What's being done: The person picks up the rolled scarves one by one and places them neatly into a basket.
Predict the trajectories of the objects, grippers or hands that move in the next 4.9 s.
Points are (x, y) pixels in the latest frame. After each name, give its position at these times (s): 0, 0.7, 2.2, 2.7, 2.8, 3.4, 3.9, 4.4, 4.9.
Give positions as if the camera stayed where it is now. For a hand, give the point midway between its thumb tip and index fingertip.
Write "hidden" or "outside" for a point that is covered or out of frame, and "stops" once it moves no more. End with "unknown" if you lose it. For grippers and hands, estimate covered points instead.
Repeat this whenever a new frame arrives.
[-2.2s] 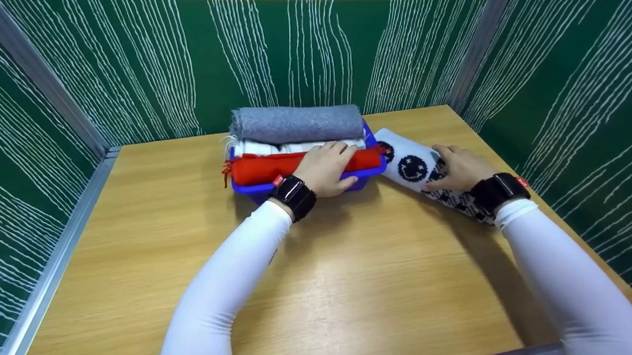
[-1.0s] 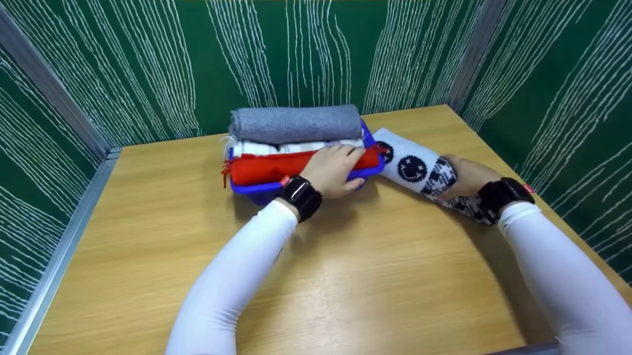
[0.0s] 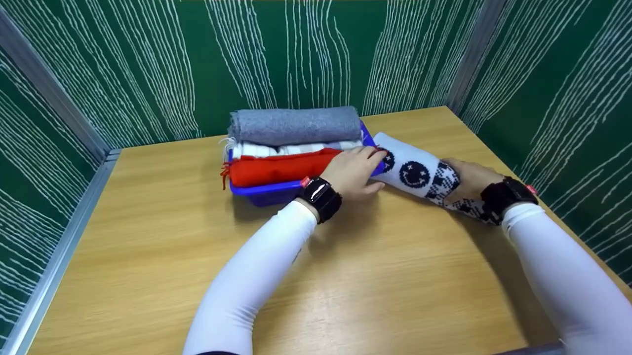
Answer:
black-and-white smiley-face rolled scarf: (433, 178) (437, 181) (444, 188) (443, 192) stops
left hand: (397, 167) (412, 174) (433, 192) (430, 195) (429, 194) (420, 193) (416, 194) stops
right hand: (454, 180) (458, 180) (466, 184) (463, 186) (462, 186) (458, 188) (464, 188) stops

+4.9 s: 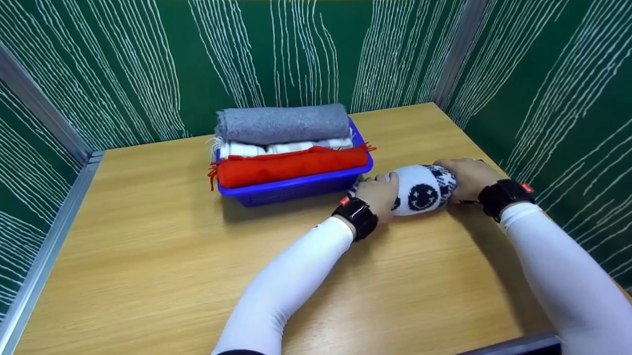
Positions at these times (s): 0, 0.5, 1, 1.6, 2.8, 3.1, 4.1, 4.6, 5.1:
black-and-white smiley-face rolled scarf: (428, 187) (430, 184) (430, 179) (430, 176) (431, 166) (431, 163) (431, 159) (426, 154) (422, 153)
left hand: (403, 190) (406, 189) (409, 187) (409, 184) (408, 175) (407, 175) (407, 171) (403, 167) (400, 167)
right hand: (453, 182) (457, 176) (457, 170) (458, 164) (456, 156) (455, 154) (453, 147) (449, 143) (447, 141)

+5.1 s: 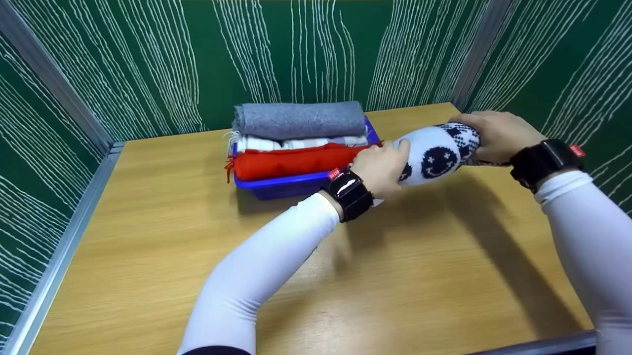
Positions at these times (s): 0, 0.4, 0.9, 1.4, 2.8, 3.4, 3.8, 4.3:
black-and-white smiley-face rolled scarf: (438, 153) (432, 151) (428, 149) (421, 149) (407, 146) (401, 145) (396, 143) (386, 144)
left hand: (415, 166) (408, 164) (402, 161) (396, 160) (381, 157) (375, 155) (370, 153) (356, 151)
right hand: (465, 141) (461, 142) (458, 139) (454, 138) (441, 137) (435, 136) (429, 134) (422, 133)

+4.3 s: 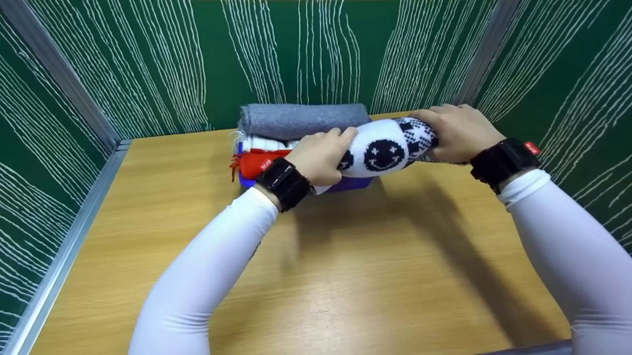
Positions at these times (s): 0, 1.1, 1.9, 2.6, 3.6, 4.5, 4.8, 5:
black-and-white smiley-face rolled scarf: (390, 146) (374, 147) (363, 146) (349, 145) (330, 142) (317, 132) stops
left hand: (360, 153) (345, 152) (333, 148) (319, 147) (303, 146) (293, 136) (290, 134) (288, 134)
right hand: (425, 136) (412, 138) (403, 136) (393, 136) (378, 133) (365, 124) (361, 121) (358, 122)

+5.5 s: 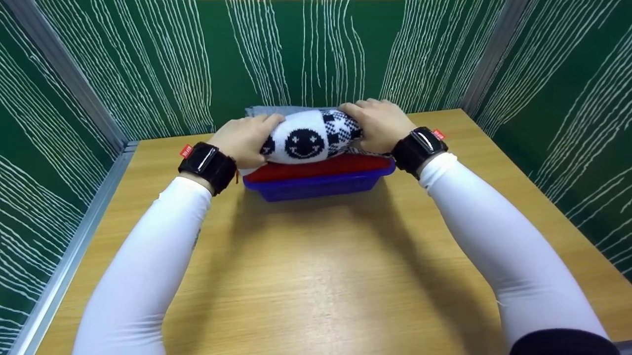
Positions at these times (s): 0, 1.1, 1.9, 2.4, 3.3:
left hand: (289, 138) (288, 136) (302, 141) (301, 140) (292, 136)
right hand: (358, 127) (354, 128) (350, 138) (349, 139) (354, 133)

